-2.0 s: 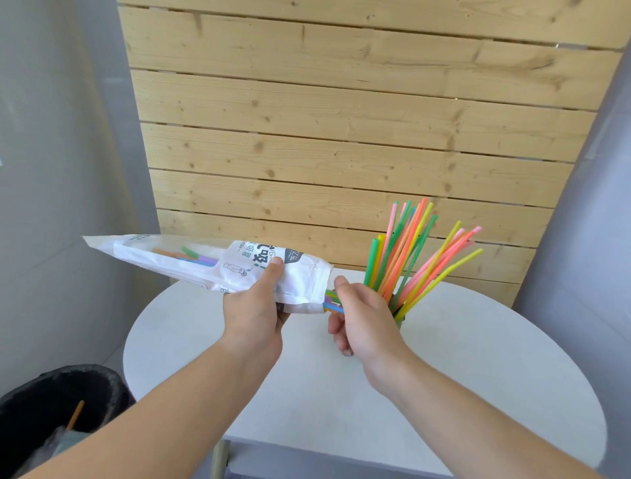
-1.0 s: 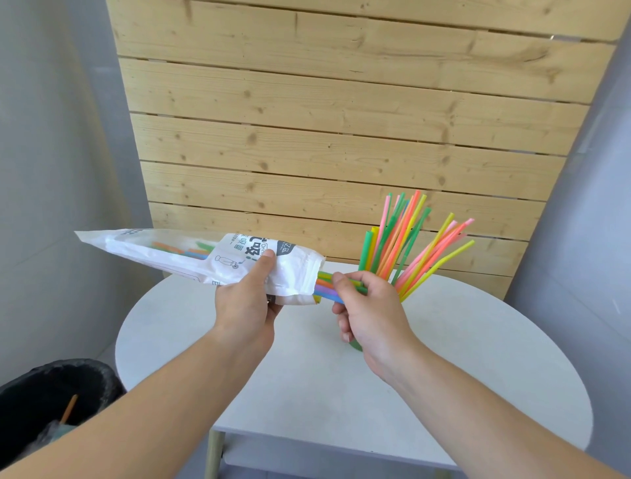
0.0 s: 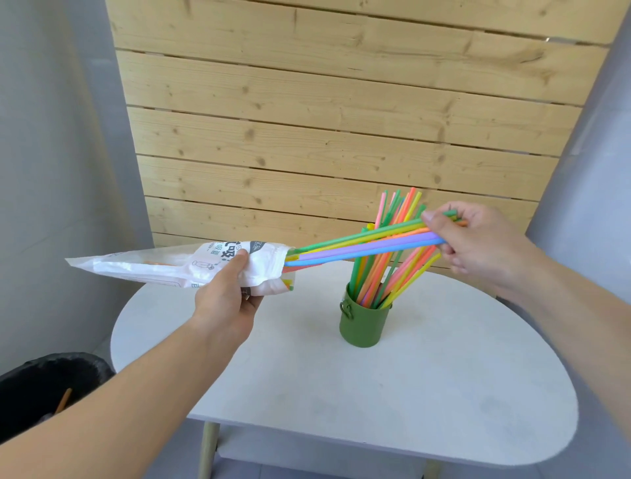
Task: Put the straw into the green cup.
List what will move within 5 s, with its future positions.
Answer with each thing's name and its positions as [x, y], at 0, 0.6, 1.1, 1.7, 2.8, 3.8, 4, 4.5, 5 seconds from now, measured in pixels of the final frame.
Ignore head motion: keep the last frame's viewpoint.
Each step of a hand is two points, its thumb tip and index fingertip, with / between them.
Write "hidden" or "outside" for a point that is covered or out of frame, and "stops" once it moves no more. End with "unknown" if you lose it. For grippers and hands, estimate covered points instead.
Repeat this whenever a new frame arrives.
white plastic straw package: [187, 265] [186, 266] [188, 264] [190, 263] [194, 264] [192, 261] [193, 261] [192, 260] [204, 220]
straw bunch with blue and purple straws: [373, 243] [429, 245] [433, 246] [425, 249] [420, 252] [393, 251] [391, 252] [383, 249] [383, 249]
left hand: [251, 251]/[247, 253] [250, 253]/[246, 257] [251, 252]/[246, 255] [252, 253]/[249, 255] [256, 254]/[252, 255] [252, 252]/[251, 251] [253, 252]/[250, 252] [251, 249]/[251, 248] [281, 241]/[279, 234]
right hand: [423, 212]/[427, 231] [474, 200]/[482, 219] [472, 201]/[484, 219] [459, 204]/[472, 220] [445, 208]/[464, 217] [390, 216]/[410, 184] [394, 217]/[414, 196] [392, 191]/[411, 172] [329, 258]/[294, 286]

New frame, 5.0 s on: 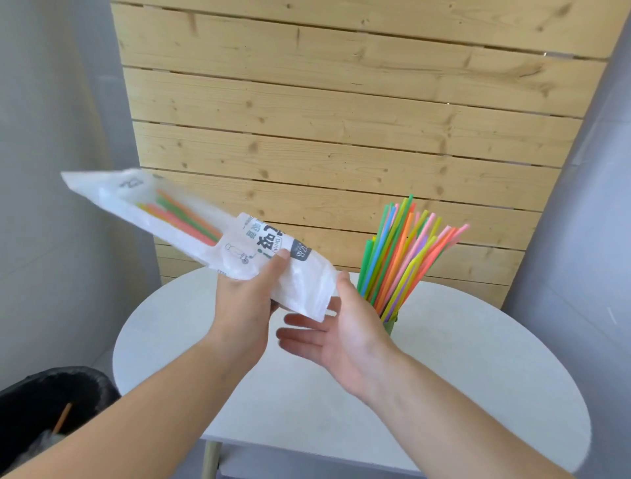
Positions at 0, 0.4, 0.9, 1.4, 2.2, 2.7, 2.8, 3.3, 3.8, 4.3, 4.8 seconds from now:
white plastic straw package: [209, 235] [228, 205] [203, 210] [187, 230] [184, 245] [187, 250] [185, 253] [182, 261] [188, 261] stops
bunch of orange, green, pink and yellow straws: [242, 249] [266, 249] [267, 259] [278, 263] [297, 276] [309, 271] [333, 270] [414, 258] [452, 262] [413, 268] [391, 271]
thick pink straw: hidden hidden hidden [243, 240] [232, 258] [238, 260] [237, 263] [236, 269] stops
left hand: [285, 255]/[284, 248] [309, 270]/[307, 254] [293, 255]/[292, 242] [279, 249]/[276, 232] [266, 248]/[257, 233] [269, 250]/[261, 235] [266, 249]/[258, 237] [263, 252]/[254, 242] stops
right hand: [334, 272]/[299, 300] [340, 292]/[310, 299] [324, 288]/[324, 294] [340, 277]/[342, 287] [358, 269]/[359, 275] [368, 267]/[374, 275] [383, 260]/[387, 266] [466, 233]/[475, 241] [481, 228]/[495, 231] [420, 234]/[434, 232] [386, 229]/[403, 220]

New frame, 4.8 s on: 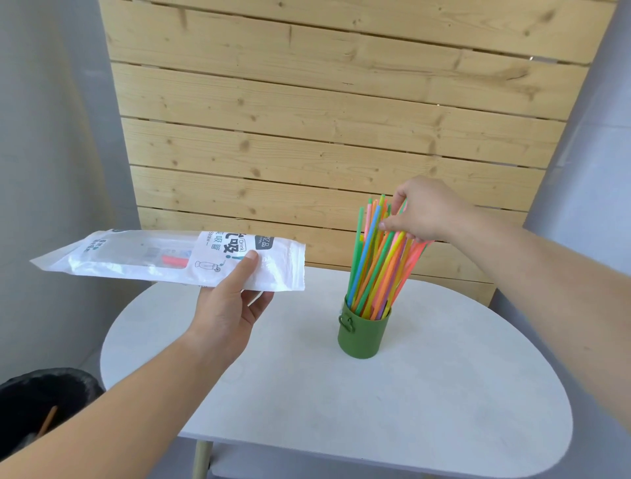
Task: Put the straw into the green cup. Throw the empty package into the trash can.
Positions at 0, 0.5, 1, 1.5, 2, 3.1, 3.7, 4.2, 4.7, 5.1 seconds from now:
white plastic straw package: [177, 258] [179, 257] [182, 255] [196, 231] [266, 197] [183, 263] [214, 273] [217, 275] [207, 247] [155, 260]
thick pink straw: [230, 267] [230, 266] [233, 265] [248, 255] [309, 295] [355, 252] [405, 283] [387, 287] [385, 294] [384, 300]
left hand: [255, 252]/[247, 241] [257, 253]/[248, 241] [260, 253]/[253, 242] [284, 258]/[279, 234] [320, 295]/[326, 264] [248, 251]/[257, 253] [278, 267]/[283, 268] [281, 270]/[287, 273] [272, 256]/[281, 246] [179, 281]/[198, 268]
right hand: [376, 228]/[393, 219] [374, 231]/[384, 212] [389, 204]/[393, 189] [349, 258]/[340, 274] [359, 299]/[319, 289] [395, 238]/[394, 247] [418, 253]/[423, 263] [394, 268]/[398, 267] [367, 244]/[372, 288] [273, 291]/[260, 306]

